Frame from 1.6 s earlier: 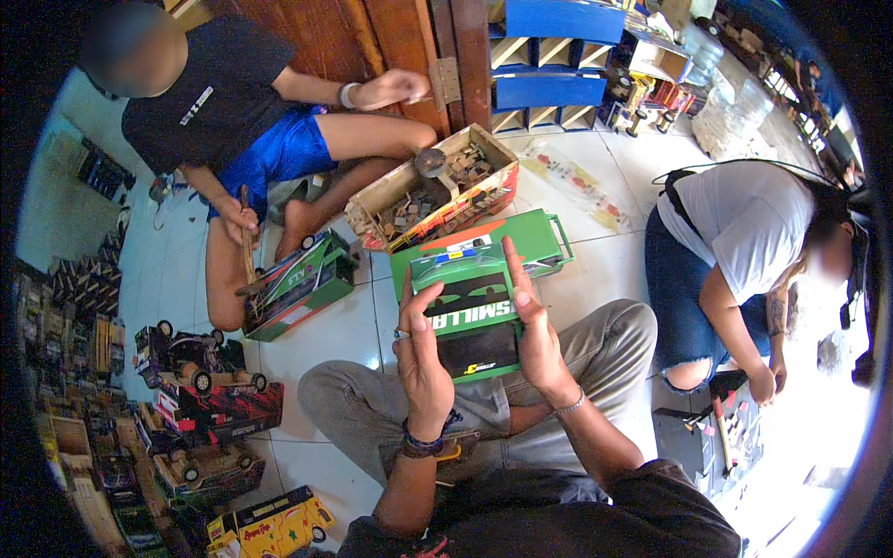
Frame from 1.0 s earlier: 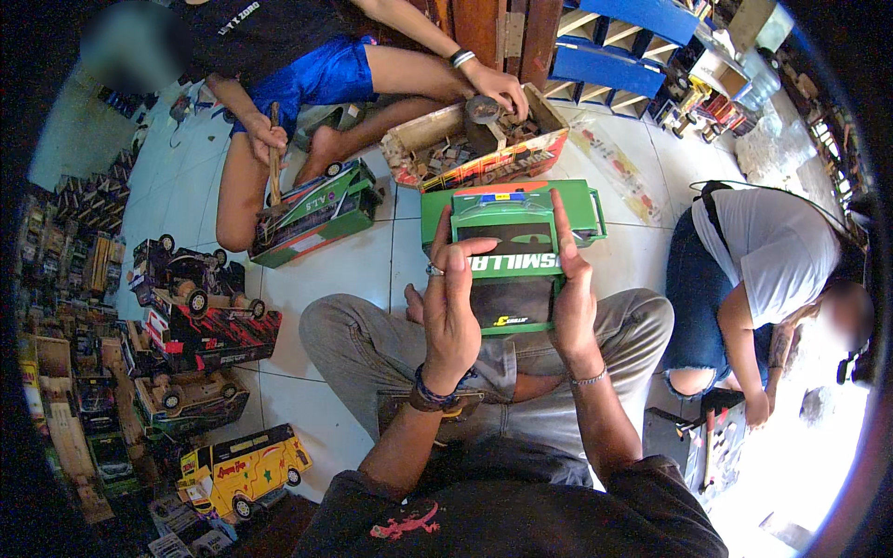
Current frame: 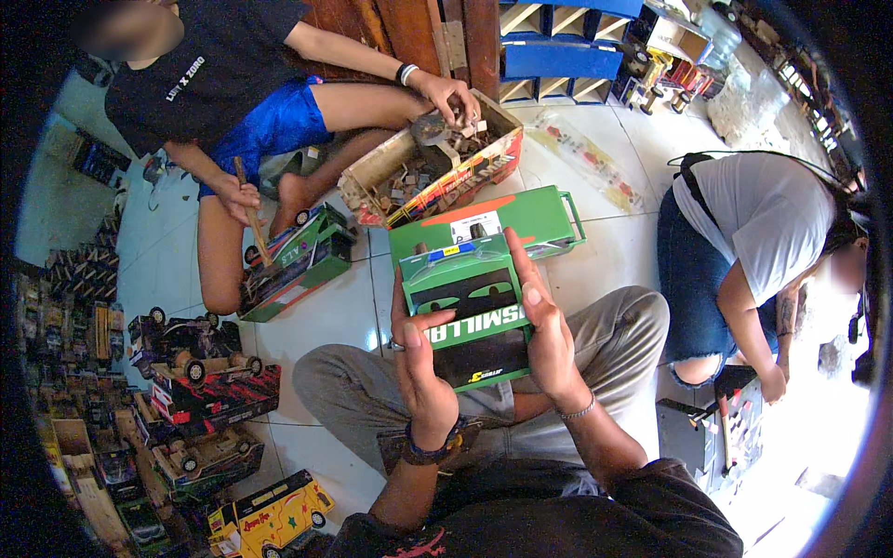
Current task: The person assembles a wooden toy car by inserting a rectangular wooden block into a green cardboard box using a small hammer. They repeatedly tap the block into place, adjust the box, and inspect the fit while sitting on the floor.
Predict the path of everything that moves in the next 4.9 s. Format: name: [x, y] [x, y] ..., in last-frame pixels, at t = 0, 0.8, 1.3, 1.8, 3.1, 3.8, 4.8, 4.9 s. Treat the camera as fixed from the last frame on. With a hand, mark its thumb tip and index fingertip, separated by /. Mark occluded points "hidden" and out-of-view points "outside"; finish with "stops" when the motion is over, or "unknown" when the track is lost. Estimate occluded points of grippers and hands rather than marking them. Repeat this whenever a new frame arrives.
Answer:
green wooden toy bus: [466, 314] [478, 328] [482, 333] [482, 333] [487, 340] [508, 309] [517, 311] [519, 313]
metal staple gun with yellow handle: [455, 446] [455, 446] [455, 446] [455, 446] [455, 446] [455, 446] [474, 454] [488, 456]
left hand: [404, 329]/[451, 319] [404, 365]/[462, 334] [415, 392]/[441, 311] [511, 403]/[416, 309] [515, 430]/[419, 307] [434, 487]/[423, 497] [479, 476]/[461, 463] [490, 478]/[469, 463]
right hand: [532, 290]/[511, 234] [552, 311]/[524, 250] [572, 322]/[533, 246] [607, 325]/[531, 251] [521, 349]/[538, 256] [573, 297]/[573, 245] [579, 308]/[575, 245] [572, 312]/[573, 246]

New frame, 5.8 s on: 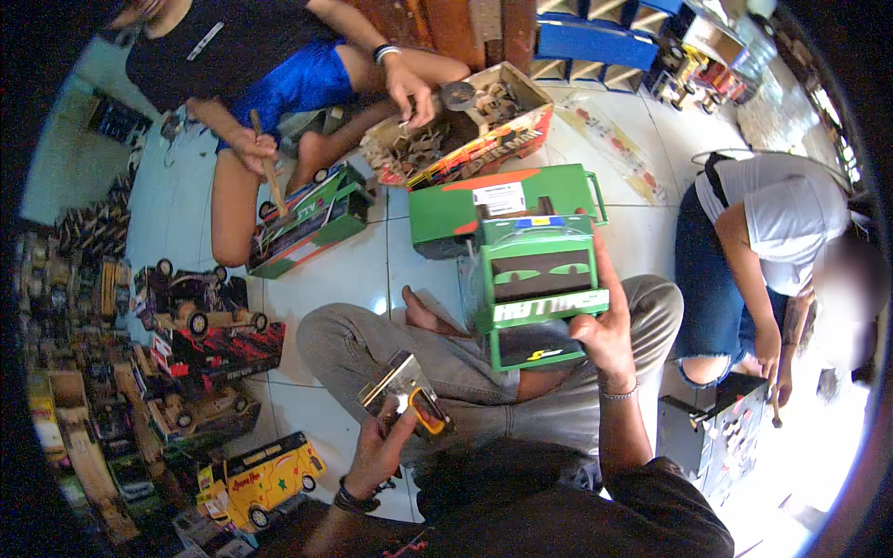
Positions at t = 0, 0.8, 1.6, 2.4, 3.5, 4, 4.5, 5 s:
green wooden toy bus: [539, 290] [516, 291] [525, 289] [515, 283] [515, 285] [539, 278] stops
metal staple gun with yellow handle: [409, 396] [420, 352] [414, 330] [412, 320] [416, 326] [438, 338] [450, 350] [432, 356]
left hand: [406, 414]/[412, 406] [474, 407]/[466, 366] [476, 389]/[464, 357] [471, 375]/[458, 355] [478, 372]/[462, 357] [504, 367]/[478, 349] [498, 362]/[478, 345] [483, 368]/[475, 346]
right hand: [562, 337]/[587, 225] [604, 309]/[580, 210] [589, 290]/[600, 250] [584, 266]/[579, 219] [574, 274]/[581, 212] [620, 268]/[611, 228] stops

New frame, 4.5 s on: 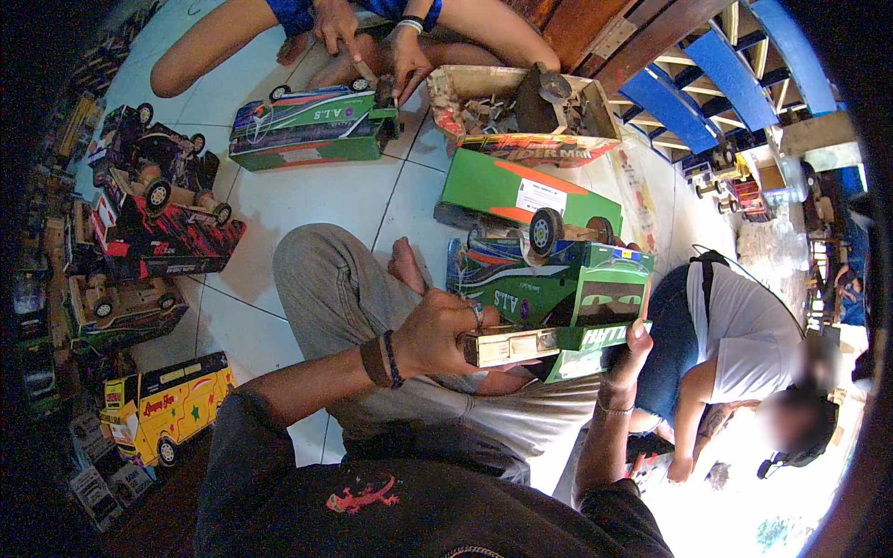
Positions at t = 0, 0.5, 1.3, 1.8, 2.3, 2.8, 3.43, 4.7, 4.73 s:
metal staple gun with yellow handle: [511, 346] [494, 346] [488, 345] [471, 344] [513, 357] [503, 347] [502, 355] [517, 347] [519, 344]
left hand: [499, 357]/[486, 334] [484, 359]/[483, 334] [490, 374]/[481, 353] [492, 367]/[479, 346] [506, 376]/[493, 341] [498, 385]/[491, 348] [488, 387]/[487, 345] [505, 372]/[491, 340] [509, 372]/[492, 342]
right hand: [637, 320]/[636, 276] [634, 315]/[633, 273] [621, 322]/[631, 270] [615, 323]/[619, 260] [659, 325]/[646, 278] [658, 329]/[643, 288] [660, 330]/[630, 301] [663, 335]/[642, 295] [661, 335]/[646, 291]

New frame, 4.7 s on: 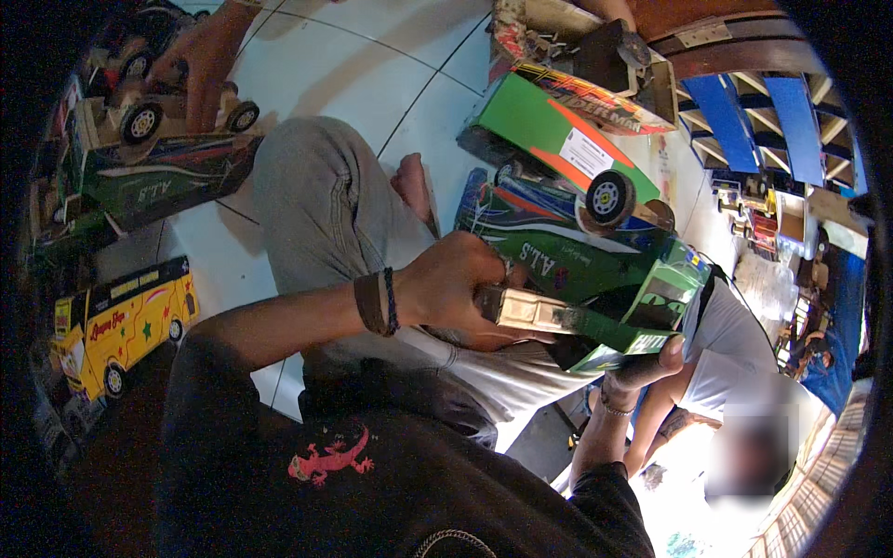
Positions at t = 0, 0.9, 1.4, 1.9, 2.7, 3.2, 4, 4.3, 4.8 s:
green wooden toy bus: [583, 268] [585, 254] [584, 257] [584, 265] [587, 254] [585, 248] [609, 231] [580, 203] [611, 187]
metal staple gun with yellow handle: [532, 311] [521, 314] [533, 314] [532, 318] [551, 310] [493, 283] [527, 184] [503, 138] [586, 56]
left hand: [514, 341]/[501, 300] [496, 343]/[497, 302] [506, 341]/[506, 302] [511, 351]/[491, 315] [542, 358]/[520, 319] [484, 322]/[464, 291] [565, 252]/[534, 220] [545, 197]/[506, 176] [625, 95]/[578, 79]
right hand: [670, 341]/[663, 289] [673, 327]/[678, 281] [666, 336]/[668, 286] [673, 355]/[655, 308] [683, 338]/[679, 292] [682, 318]/[683, 268] [713, 228]/[676, 189] [669, 150]/[652, 152] [646, 268]/[601, 258]

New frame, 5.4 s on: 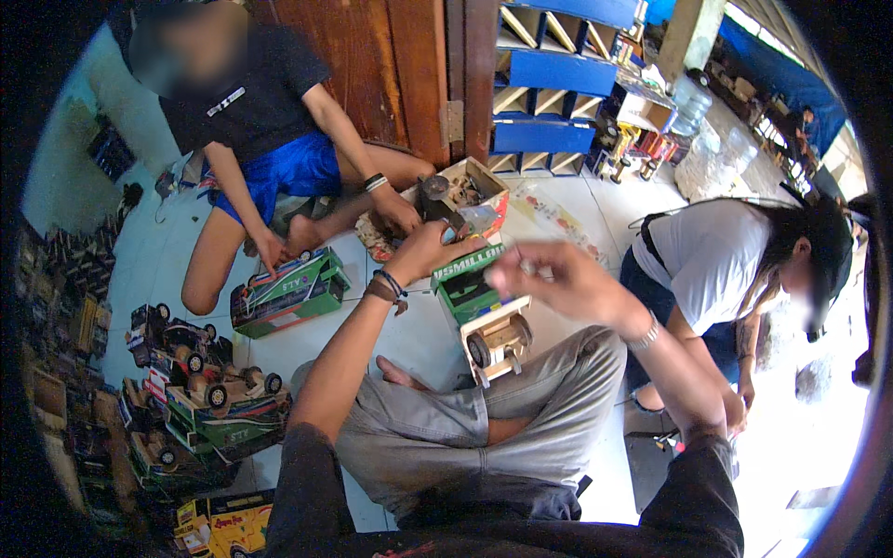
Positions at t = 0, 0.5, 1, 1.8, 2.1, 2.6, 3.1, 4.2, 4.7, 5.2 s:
green wooden toy bus: [481, 307] [482, 308] [470, 308] [466, 314] [468, 313] [487, 313] [498, 341] [517, 345] stops
metal staple gun with yellow handle: [444, 223] [409, 276] [378, 327] [401, 374] [398, 373] [401, 369] [414, 315] [447, 356] [455, 359] [456, 366]
left hand: [476, 245]/[458, 241] [439, 238]/[446, 233] [391, 274]/[398, 275] [391, 346]/[401, 357] [394, 361]/[399, 359] [394, 356]/[400, 354] [443, 334]/[424, 318] [504, 386]/[430, 338] [506, 379]/[463, 353] [509, 386]/[466, 363]
right hand: [500, 285]/[498, 287] [439, 261]/[446, 248] [417, 267]/[419, 246] [402, 273]/[384, 258] [408, 280]/[396, 269] [433, 283]/[426, 279] [458, 334]/[455, 280] [564, 294]/[537, 283] [528, 358]/[532, 282] [525, 355]/[528, 281]

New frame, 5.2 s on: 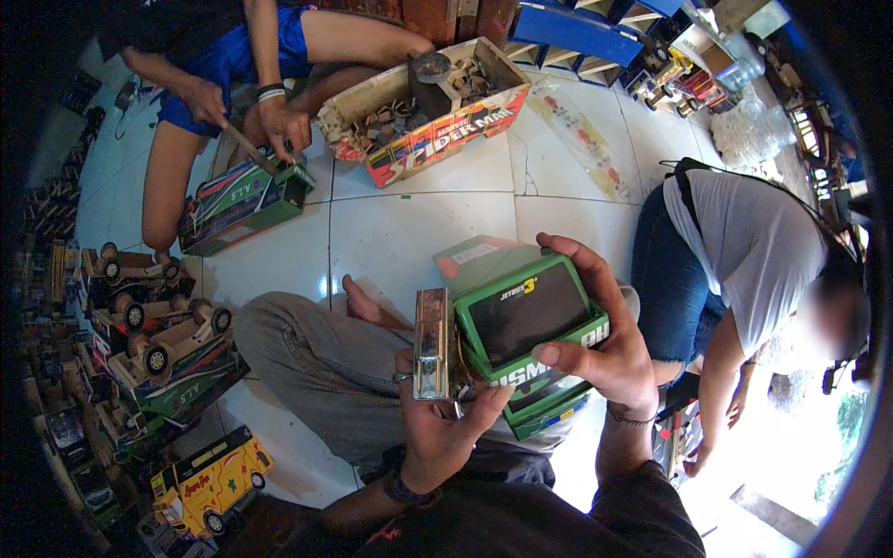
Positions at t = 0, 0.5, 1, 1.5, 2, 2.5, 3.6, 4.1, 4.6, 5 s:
green wooden toy bus: [522, 335] [519, 337] [521, 334] [522, 335] [504, 248] [474, 240] [519, 271] [512, 260] stops
metal staple gun with yellow handle: [435, 349] [417, 312] [418, 310] [420, 313] [417, 246] [390, 253] [433, 302] [460, 310] [463, 297] [465, 297]
left hand: [505, 388]/[450, 343] [451, 332]/[432, 295] [453, 338]/[439, 302] [447, 339]/[433, 302] [432, 224]/[451, 216] [401, 186]/[432, 190] [440, 341]/[439, 307] [435, 316]/[436, 286] [440, 312]/[441, 278] [445, 312]/[440, 283]

